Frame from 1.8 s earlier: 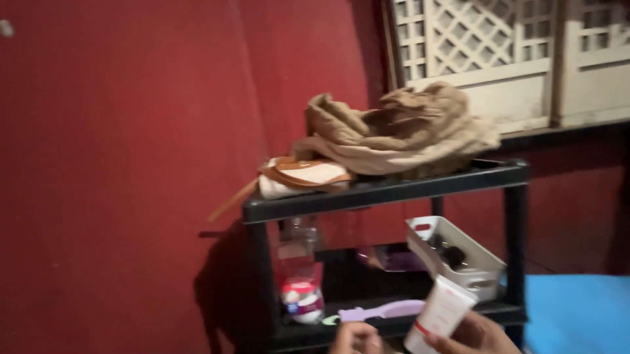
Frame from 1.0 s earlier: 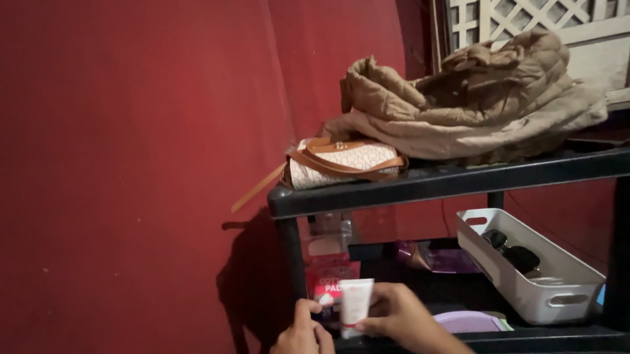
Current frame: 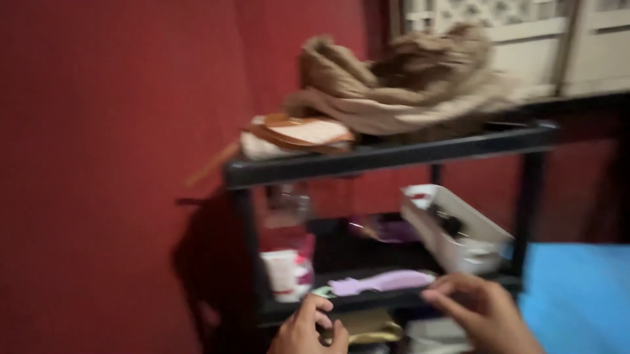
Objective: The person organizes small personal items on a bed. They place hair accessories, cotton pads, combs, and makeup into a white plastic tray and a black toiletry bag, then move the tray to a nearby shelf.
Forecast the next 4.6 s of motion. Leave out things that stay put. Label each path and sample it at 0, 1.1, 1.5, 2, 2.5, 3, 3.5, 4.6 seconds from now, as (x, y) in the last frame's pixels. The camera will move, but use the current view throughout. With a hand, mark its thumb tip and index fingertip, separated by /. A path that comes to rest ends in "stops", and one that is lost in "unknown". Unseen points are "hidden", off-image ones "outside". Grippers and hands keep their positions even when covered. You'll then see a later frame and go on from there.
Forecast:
clear plastic hair clips: hidden outside outside outside outside outside outside (487, 226)
left hand: (338, 326)/(331, 311) outside outside outside outside outside outside (468, 226)/(479, 233)
right hand: (429, 297)/(434, 303) outside outside outside outside outside outside (527, 255)/(500, 239)

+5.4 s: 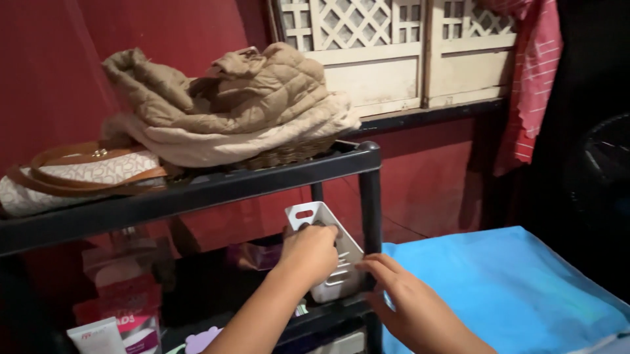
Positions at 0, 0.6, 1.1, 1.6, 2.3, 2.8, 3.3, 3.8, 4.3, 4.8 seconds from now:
left hand: (324, 249)/(337, 243) outside outside outside outside outside outside outside outside outside
right hand: (370, 299)/(357, 272) outside outside outside outside outside outside outside outside outside

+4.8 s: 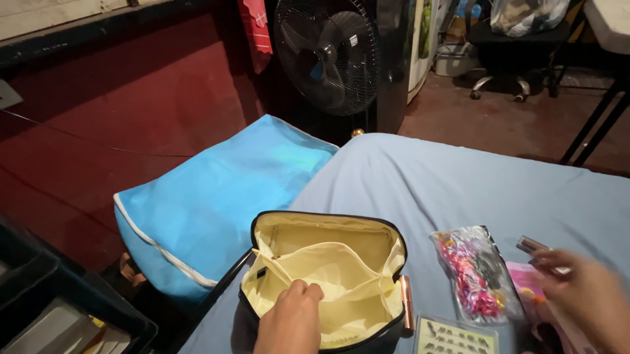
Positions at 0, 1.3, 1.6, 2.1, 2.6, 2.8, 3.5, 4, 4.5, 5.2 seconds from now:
small brown makeup tube with white cap: (537, 248) (334, 270) (334, 284) (334, 284) (334, 284) (334, 284) (334, 284) (334, 284) (334, 284) hidden
rose gold lipstick tube: (407, 303) (407, 303) (407, 303) (400, 303) (391, 259) (376, 268) (331, 294) stops
pink and black square lip tints: (518, 310) (518, 310) (518, 310) (518, 310) (518, 310) (518, 310) (518, 310) (589, 304) (516, 270) (331, 276)
left hand: (296, 316)/(315, 307) (292, 318)/(307, 321) (298, 313)/(307, 319) (287, 319)/(304, 330) (292, 316)/(306, 326) (296, 317)/(307, 321) (391, 289)/(405, 270) (438, 306)/(462, 289) (468, 292)/(445, 260) (317, 280)/(327, 263)
right hand: (528, 275)/(533, 264) (339, 276)/(347, 278) (406, 270)/(405, 251) (404, 314)/(411, 297) (384, 275)/(391, 258) (330, 284)/(333, 282) outside/(394, 321) (588, 328)/(593, 340) (513, 298)/(512, 287) (367, 297)/(366, 280)

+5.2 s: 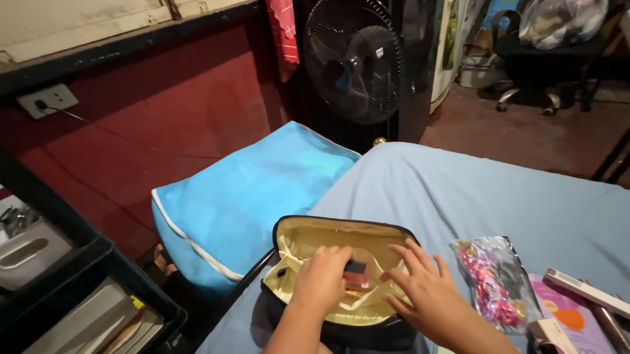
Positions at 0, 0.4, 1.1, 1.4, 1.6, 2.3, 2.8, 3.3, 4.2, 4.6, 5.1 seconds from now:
pink and black square lip tints: (354, 271) (355, 233) (384, 272) (376, 269) stops
long slim white makeup box: (589, 292) (589, 292) (589, 292) (616, 292) outside (615, 267) (344, 226) (346, 234) (378, 251) stops
long brown mascara tube: (610, 326) (610, 326) (610, 326) (610, 326) (610, 326) (599, 296) (343, 239) (347, 266) hidden hidden hidden
short metallic brown makeup tube: hidden outside outside outside outside (618, 306) hidden hidden hidden hidden hidden
small beige cosmetic box: (556, 337) (556, 337) (556, 337) (556, 337) (556, 337) (556, 337) (556, 337) (556, 337) (556, 337) (578, 336) (594, 325)
left hand: (338, 278)/(348, 263) (344, 251)/(348, 230) (371, 276)/(373, 270) (368, 262)/(375, 250) (360, 261)/(370, 252) (351, 261)/(363, 253) (314, 263)/(322, 261) (311, 274)/(329, 272) (328, 262)/(342, 258) (349, 254)/(361, 247) (331, 254)/(344, 241)
right hand: (386, 298)/(385, 281) (402, 300)/(403, 307) (525, 298)/(512, 278) outside outside (589, 312)/(620, 322) (351, 262)/(365, 240) (377, 244)/(377, 244) (462, 257)/(462, 257) (557, 353)/(583, 331) (593, 349)/(585, 316)

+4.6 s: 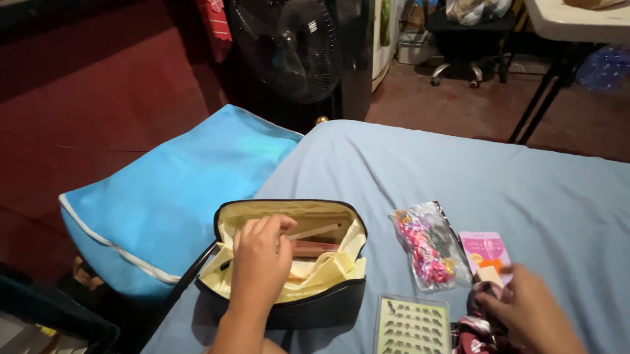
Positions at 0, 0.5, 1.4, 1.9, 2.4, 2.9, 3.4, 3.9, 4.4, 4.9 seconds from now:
black toiletry bag with yellow lining: (285, 264) (284, 262) (289, 259) (282, 261) (277, 263) (276, 269) (275, 270) (272, 267) (277, 267) (273, 271)
small beige cosmetic box: (492, 281) (504, 270) (298, 231) (306, 228) stops
pink sachet with orange print: (485, 256) (485, 256) (485, 256) (486, 263) (466, 258) (243, 283) (273, 251) (245, 280) (243, 275) (259, 277)
left hand: (282, 238)/(294, 229) (264, 241)/(277, 225) (279, 255)/(278, 258) (258, 247)/(273, 240) (236, 264)/(242, 257) (261, 339)/(263, 349) (266, 331)/(253, 346) (243, 323)/(246, 306) (263, 328)/(249, 308) (256, 326)/(242, 338)
right hand: (477, 298)/(497, 275) (504, 289)/(499, 262) (291, 247)/(306, 235) (482, 262)/(503, 263) (468, 266)/(484, 276) (269, 276)/(271, 269) (294, 252)/(307, 250) (269, 277)/(268, 285) (268, 271)/(263, 249) (286, 265)/(291, 264)

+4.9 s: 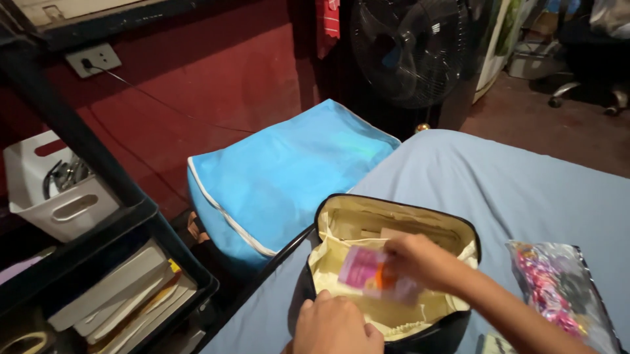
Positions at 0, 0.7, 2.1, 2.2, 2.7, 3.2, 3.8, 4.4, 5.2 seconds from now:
black toiletry bag with yellow lining: (392, 272) (392, 277) (413, 273) (413, 273) (413, 273) (408, 272) (402, 270) (401, 278) (405, 276)
false eyelash case: (495, 345) (495, 345) (495, 345) (495, 345) (495, 345) (495, 345) (495, 345) (495, 345) outside
pink sachet with orange print: (379, 274) (390, 306) (443, 304) stops
black and pink makeup tubes: hidden hidden hidden hidden hidden (567, 286) (411, 235) (410, 270) (413, 272)
left hand: (370, 321)/(350, 329) (376, 328)/(356, 333) (456, 336)/(437, 286) outside/(492, 314) outside (413, 269)/(426, 262) (389, 308)/(398, 306) (393, 302)/(406, 299) (384, 280)/(395, 272)
right hand: (392, 269)/(399, 269) (395, 288)/(396, 282) outside (598, 329)/(568, 319) outside (552, 305)/(549, 263) (401, 253)/(394, 231) (438, 262)/(427, 236) outside

